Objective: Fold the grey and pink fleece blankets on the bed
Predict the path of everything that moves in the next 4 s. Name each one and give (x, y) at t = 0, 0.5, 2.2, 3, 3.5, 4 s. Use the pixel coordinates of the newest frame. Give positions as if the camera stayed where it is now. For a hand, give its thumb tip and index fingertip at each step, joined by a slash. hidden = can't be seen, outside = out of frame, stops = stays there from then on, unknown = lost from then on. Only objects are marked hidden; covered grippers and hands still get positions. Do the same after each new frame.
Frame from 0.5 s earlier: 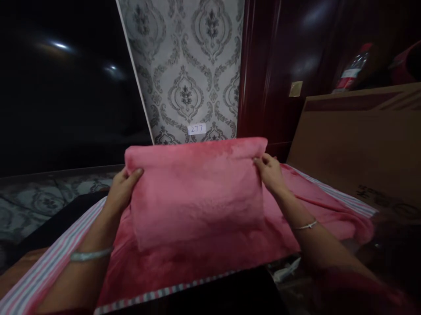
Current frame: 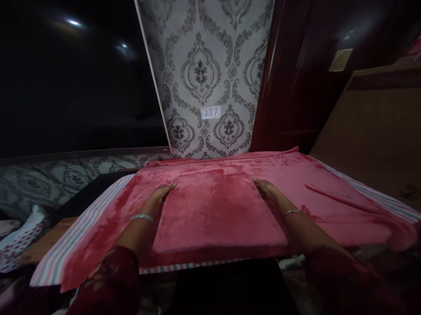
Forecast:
folded pink fleece blanket: (217, 210) (214, 213) (214, 209) (216, 208) (196, 185) (201, 207)
left hand: (179, 181)/(177, 188) (178, 180)/(175, 184) (187, 184)/(183, 180) (174, 208)/(170, 207) (151, 193)/(154, 190) (182, 225)/(181, 218)
right hand: (251, 179)/(250, 188) (244, 177)/(246, 182) (238, 181)/(239, 178) (256, 202)/(252, 201) (232, 152)/(228, 149) (242, 194)/(239, 206)

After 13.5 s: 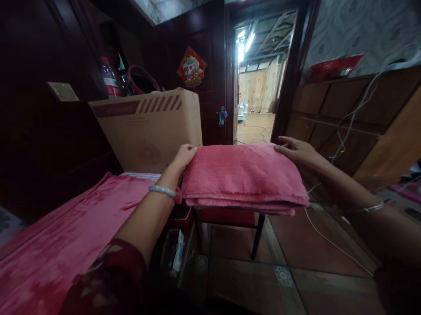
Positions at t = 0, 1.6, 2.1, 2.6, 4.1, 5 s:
right hand: (270, 144)/(271, 139) outside unknown

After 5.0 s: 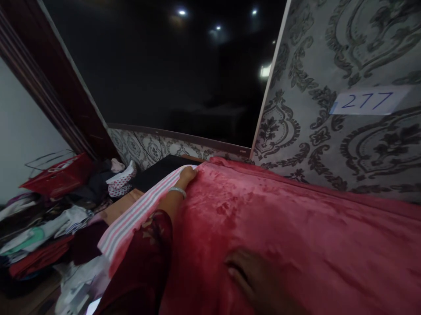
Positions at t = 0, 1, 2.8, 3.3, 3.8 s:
large pink fleece blanket: (309, 241) (301, 242) (309, 252) (310, 250) (311, 248)
left hand: (197, 171)/(193, 174) (180, 180)/(178, 181) (154, 216)/(148, 220) unknown
right hand: (231, 267)/(224, 269) (232, 268)/(223, 270) (234, 267)/(225, 265) outside unknown

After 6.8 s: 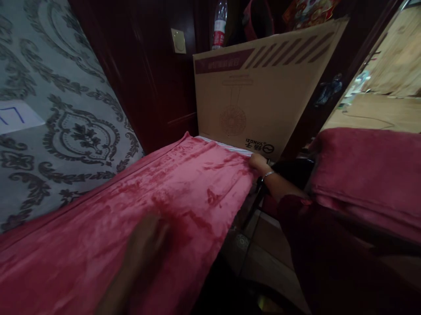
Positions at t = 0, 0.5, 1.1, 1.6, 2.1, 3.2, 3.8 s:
large pink fleece blanket: (122, 232) (117, 238) (164, 232) stops
left hand: (165, 228)/(163, 228) (210, 244)/(216, 240) (195, 230)/(195, 213) (188, 248)/(186, 225) outside outside outside
right hand: (249, 160)/(251, 161) (251, 159)/(252, 158) (226, 161)/(226, 153) (219, 172)/(219, 165) (188, 187)/(186, 182) (129, 232)/(132, 226) (132, 225)/(136, 229)

